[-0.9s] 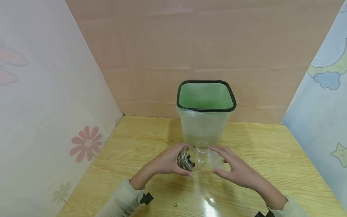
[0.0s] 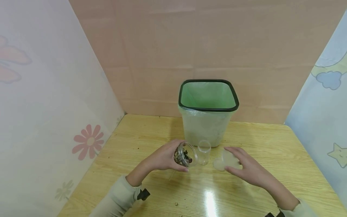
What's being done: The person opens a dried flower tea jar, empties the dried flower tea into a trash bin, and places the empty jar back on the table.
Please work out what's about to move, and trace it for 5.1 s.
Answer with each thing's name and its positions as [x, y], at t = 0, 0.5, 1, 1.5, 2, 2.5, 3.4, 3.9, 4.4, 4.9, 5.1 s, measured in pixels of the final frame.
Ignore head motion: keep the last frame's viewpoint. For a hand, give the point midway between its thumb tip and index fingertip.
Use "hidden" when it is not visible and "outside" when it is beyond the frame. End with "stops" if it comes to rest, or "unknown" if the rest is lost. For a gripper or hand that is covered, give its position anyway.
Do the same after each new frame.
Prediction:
clear plastic flower tea jar: [185, 155] [184, 153] [183, 150] [181, 147] [180, 143] [179, 141] [178, 136] [178, 134] [176, 130] [175, 126] [174, 125]
large translucent jar lid: [231, 159] [235, 158] [238, 158] [239, 158] [239, 160] [238, 162] stops
left hand: [190, 158] [190, 156] [188, 153] [187, 149] [185, 146] [184, 144] [183, 139] [183, 137] [182, 133] [181, 130] [180, 128]
right hand: [229, 159] [234, 158] [236, 158] [238, 158] [238, 161] [238, 162] [237, 163] [237, 164] [237, 164] [237, 163] [237, 159]

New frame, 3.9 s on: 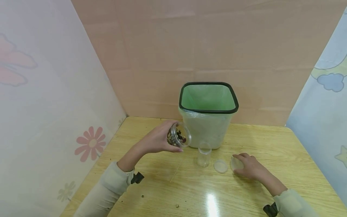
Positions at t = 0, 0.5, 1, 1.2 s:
clear plastic flower tea jar: [178, 136] [177, 131] [175, 128] [175, 127]
left hand: [184, 138] [182, 135] [181, 131] [180, 130]

